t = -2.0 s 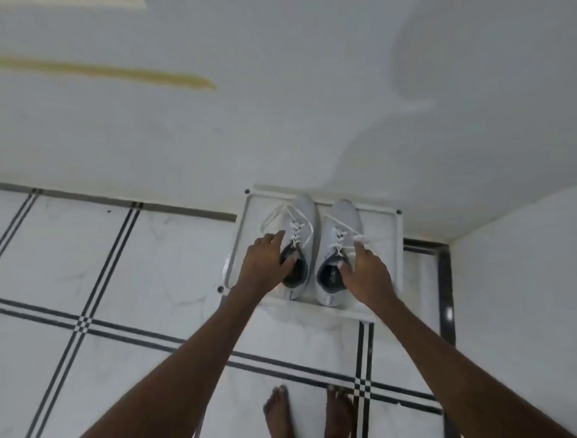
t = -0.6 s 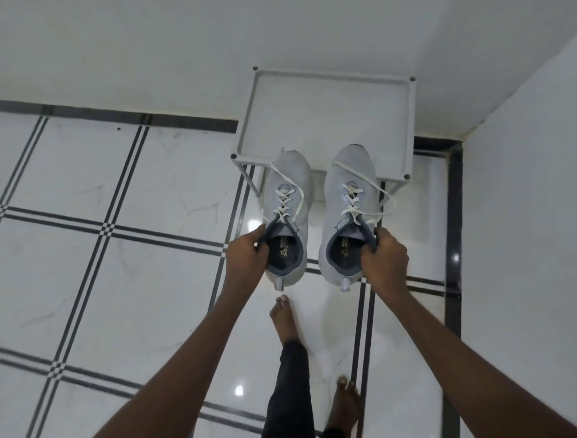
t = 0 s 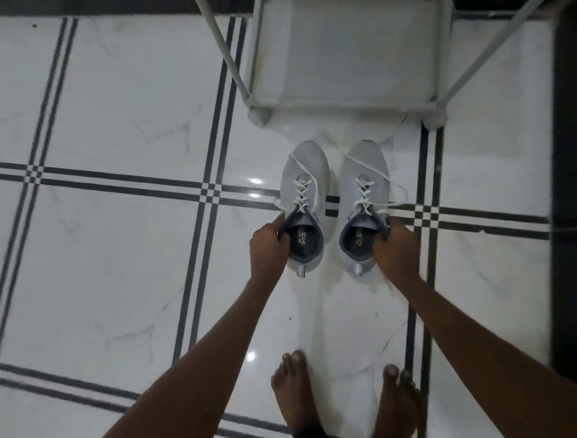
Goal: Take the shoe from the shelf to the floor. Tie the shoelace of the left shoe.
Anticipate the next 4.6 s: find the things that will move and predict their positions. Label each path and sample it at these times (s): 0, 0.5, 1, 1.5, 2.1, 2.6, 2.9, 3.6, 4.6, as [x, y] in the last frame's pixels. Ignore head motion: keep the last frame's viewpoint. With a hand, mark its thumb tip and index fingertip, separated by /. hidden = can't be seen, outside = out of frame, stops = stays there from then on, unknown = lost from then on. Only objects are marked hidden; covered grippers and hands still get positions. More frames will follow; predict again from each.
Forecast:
gray sneaker with white laces: [304, 208] [294, 215] [273, 210] [256, 212] [252, 212] [253, 213] [252, 217] stops
gray sneaker with white laces: [363, 208] [351, 214] stops
left hand: [279, 236]/[287, 217] [277, 238]/[276, 221] [258, 214]/[260, 209] [242, 201]/[236, 198] [218, 216]/[221, 216] [236, 217]/[233, 220] [235, 221]/[234, 220] [240, 195]/[236, 185] [237, 191]/[237, 186]
right hand: [385, 237]/[384, 231] [348, 225]/[367, 207] [292, 208]/[289, 208] [299, 198]/[307, 207] [270, 207]/[270, 216] [276, 211]/[274, 216] [284, 216]/[279, 220] [257, 175]/[250, 183] [245, 192]/[238, 196]

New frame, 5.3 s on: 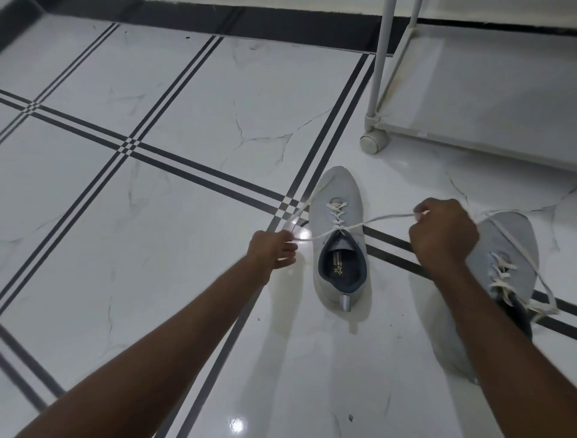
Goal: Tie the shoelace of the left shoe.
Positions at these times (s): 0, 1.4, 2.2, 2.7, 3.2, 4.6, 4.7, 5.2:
gray sneaker with white laces: [339, 237] [345, 248] stops
left hand: [293, 234]/[291, 244] [303, 247]/[302, 251] [332, 222]/[340, 214] [349, 225]/[349, 232] [345, 238]/[338, 240] [319, 223]/[328, 229] [320, 222]/[326, 229] [323, 235]/[329, 239]
right hand: [425, 217]/[418, 210] [381, 248]/[385, 254] [355, 228]/[342, 210] [348, 224]/[341, 216] [350, 232]/[353, 227] [374, 220]/[372, 225] [372, 218]/[373, 222] [357, 227]/[355, 234]

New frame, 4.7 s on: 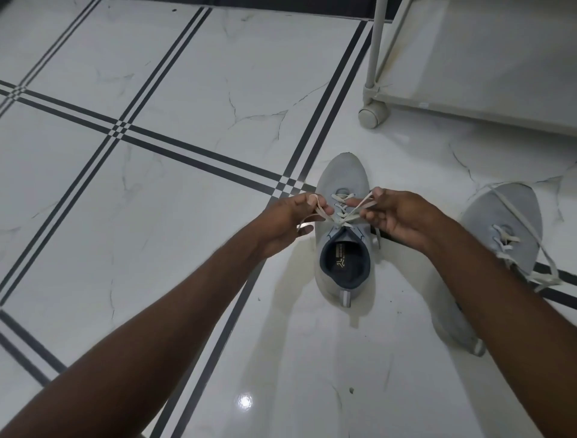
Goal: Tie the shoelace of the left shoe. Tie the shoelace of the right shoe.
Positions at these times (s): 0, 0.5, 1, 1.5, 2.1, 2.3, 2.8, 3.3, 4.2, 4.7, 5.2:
gray sneaker with white laces: [496, 259] [496, 259] [496, 259] [496, 259] [496, 259] [496, 259] [496, 259] [496, 259] [520, 269] [532, 277] [524, 274]
left hand: [318, 199]/[324, 205] [321, 212]/[328, 216] [312, 214]/[307, 214] [327, 234]/[324, 230] [310, 233]/[317, 243] [309, 241]/[316, 248] [336, 240]/[332, 221] [317, 231]/[320, 233] [507, 240]/[504, 232] [516, 249]/[518, 252] [443, 221]/[440, 211]
right hand: [371, 193]/[372, 197] [357, 203]/[354, 211] [357, 214]/[349, 212] [358, 217]/[352, 216] [364, 222]/[369, 224] [372, 226]/[370, 229] [354, 237]/[356, 229] [363, 223]/[374, 237] [546, 273]/[541, 266] [573, 279]/[569, 280] [544, 292]/[536, 285]

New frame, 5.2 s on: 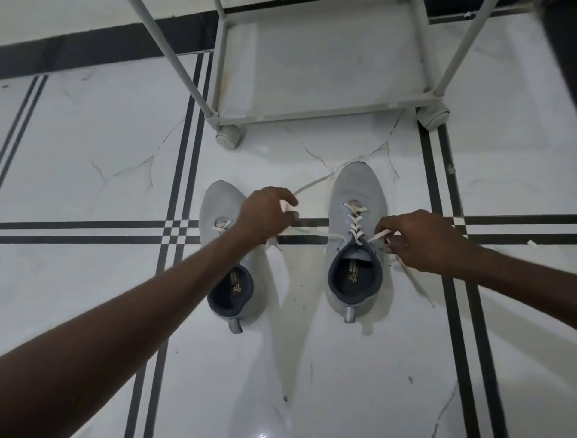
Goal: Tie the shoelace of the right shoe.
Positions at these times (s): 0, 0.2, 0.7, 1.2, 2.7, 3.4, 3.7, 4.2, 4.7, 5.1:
gray sneaker with white laces: [355, 240] [356, 242] [339, 234] stops
left hand: [297, 216]/[295, 207] [342, 250]/[338, 241] [305, 240]/[305, 239] [319, 226]/[311, 262] [327, 185]/[334, 178] [330, 228]/[325, 225] [311, 232]/[312, 231] [297, 243]/[296, 246] [321, 197]/[328, 196] [325, 210]/[336, 201]
right hand: [387, 244]/[381, 241] [378, 241]/[375, 244] [391, 237]/[385, 245] [376, 220]/[383, 240] [343, 190]/[333, 198] [356, 226]/[354, 224] [372, 226]/[369, 227] [381, 233]/[382, 236] [351, 209]/[345, 212] [345, 202]/[334, 195]

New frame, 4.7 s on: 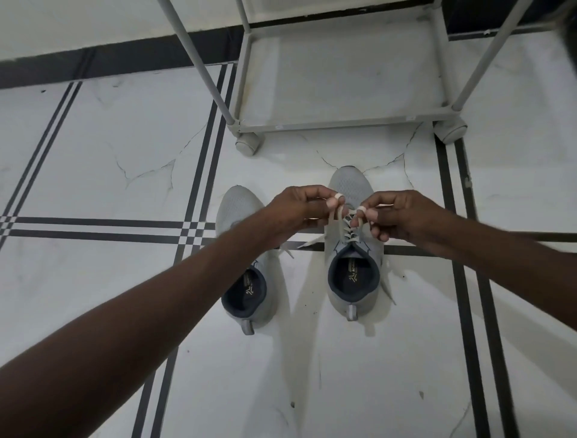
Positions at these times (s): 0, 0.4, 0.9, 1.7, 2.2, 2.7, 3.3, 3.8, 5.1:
left hand: [338, 204]/[344, 204] [340, 217]/[351, 209] [353, 215]/[356, 222] [346, 224]/[349, 224] [312, 252]/[313, 261] [332, 258]/[324, 250] [325, 245]/[327, 243] [294, 256]/[307, 262] [318, 240]/[318, 248]
right hand: [366, 217]/[360, 219] [361, 210]/[350, 203] [354, 220]/[350, 205] [363, 230]/[349, 226] [394, 230]/[391, 232] [379, 232]/[376, 225] [364, 222]/[385, 239] [381, 215]/[394, 229] [367, 236]/[366, 236]

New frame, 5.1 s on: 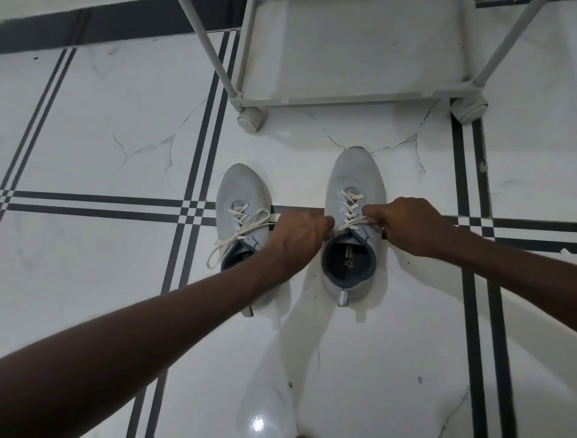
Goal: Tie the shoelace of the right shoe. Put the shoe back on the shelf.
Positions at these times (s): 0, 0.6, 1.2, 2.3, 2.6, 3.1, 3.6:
gray sneaker with white laces: [243, 235] [243, 235] [261, 237] hidden hidden outside outside
gray sneaker with white laces: [352, 226] [351, 229] [315, 227] hidden hidden outside outside
left hand: [322, 223]/[322, 232] [284, 225]/[258, 194] [254, 275]/[248, 262] unknown
right hand: [374, 220]/[372, 220] [378, 229]/[397, 217] [330, 259]/[337, 248] unknown

